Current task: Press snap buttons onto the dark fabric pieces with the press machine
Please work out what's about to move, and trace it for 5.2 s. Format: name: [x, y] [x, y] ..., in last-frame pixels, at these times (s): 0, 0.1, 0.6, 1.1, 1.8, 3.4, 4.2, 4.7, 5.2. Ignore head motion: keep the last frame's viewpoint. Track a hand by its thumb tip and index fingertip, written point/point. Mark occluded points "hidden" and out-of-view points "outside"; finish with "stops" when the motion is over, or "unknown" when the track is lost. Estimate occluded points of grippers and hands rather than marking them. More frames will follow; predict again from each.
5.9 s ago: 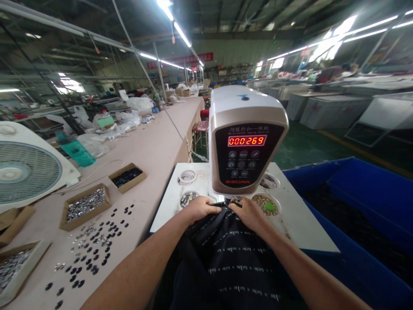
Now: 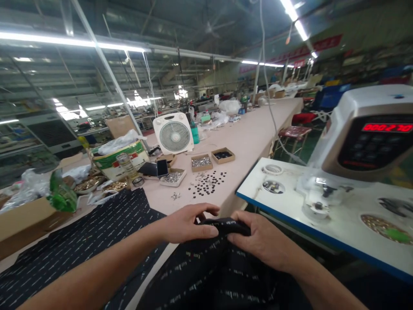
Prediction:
dark printed fabric piece: [206, 269] [206, 266] [232, 262] [245, 277] [248, 280] hidden [254, 250] [268, 302] outside
small metal snap part: hidden hidden hidden hidden hidden [211, 193] [212, 192] [264, 267] [268, 293]
left hand: [217, 232]/[220, 214] [222, 235]/[231, 218] [242, 245]/[243, 236] [250, 267]/[239, 257] [254, 264]/[246, 253] unknown
right hand: [232, 235]/[234, 237] [238, 230]/[234, 229] [254, 231]/[246, 225] [257, 238]/[259, 238] [261, 241]/[263, 246] [212, 195]/[211, 197] [215, 193]/[214, 197] [266, 272]/[263, 268] [274, 302]/[267, 291]

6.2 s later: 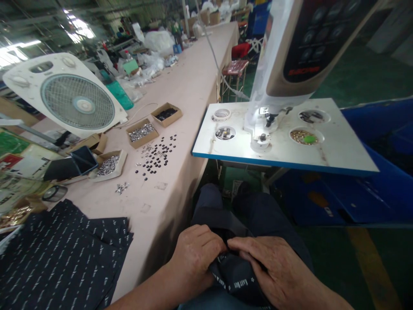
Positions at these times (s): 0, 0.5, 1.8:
dark printed fabric piece: [234, 271] [231, 257] [235, 254]
left hand: [218, 254]/[225, 255] [215, 250]/[213, 252] [228, 259]/[222, 256]
right hand: [246, 254]/[224, 248] [236, 274]/[220, 237] [246, 250]/[227, 229]

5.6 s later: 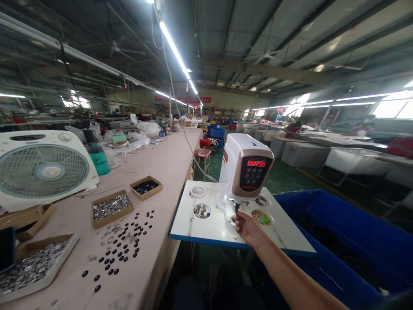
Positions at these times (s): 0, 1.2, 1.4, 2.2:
dark printed fabric piece: hidden hidden outside [242, 278]
right hand: [235, 212]/[237, 213] [232, 265]/[225, 251] outside [244, 256]/[241, 261]

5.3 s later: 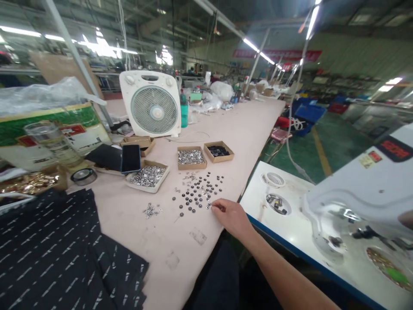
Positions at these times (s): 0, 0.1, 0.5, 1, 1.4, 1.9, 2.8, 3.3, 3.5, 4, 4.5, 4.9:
small metal snap part: [209, 207] [209, 207] [211, 204] [262, 293] outside outside outside hidden hidden hidden hidden hidden
right hand: [215, 208]/[211, 209] [213, 205]/[209, 205] [215, 205]/[212, 208] [263, 294]/[266, 293] outside outside outside unknown

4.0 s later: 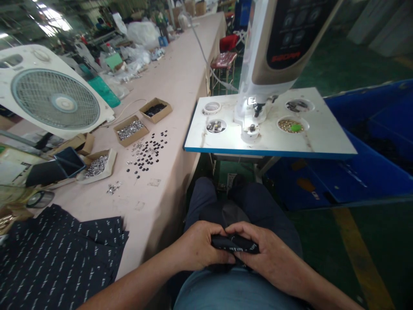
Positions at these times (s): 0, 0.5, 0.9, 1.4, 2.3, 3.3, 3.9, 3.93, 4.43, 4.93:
dark printed fabric piece: [232, 244] [232, 244] [235, 238] [242, 198] [255, 153] [255, 151] [257, 153] [257, 153] [253, 156] [253, 156]
left hand: [235, 265]/[225, 253] [232, 265]/[224, 255] [234, 255]/[226, 246] [245, 196]/[238, 194] [258, 126]/[255, 128] [257, 124]/[254, 126] [257, 124]/[249, 129] [258, 125]/[250, 129] [252, 128]/[246, 127] [251, 128]/[247, 127]
right hand: [238, 250]/[223, 235] [238, 250]/[226, 234] [243, 242]/[231, 228] [249, 188]/[252, 195] [262, 120]/[261, 127] stops

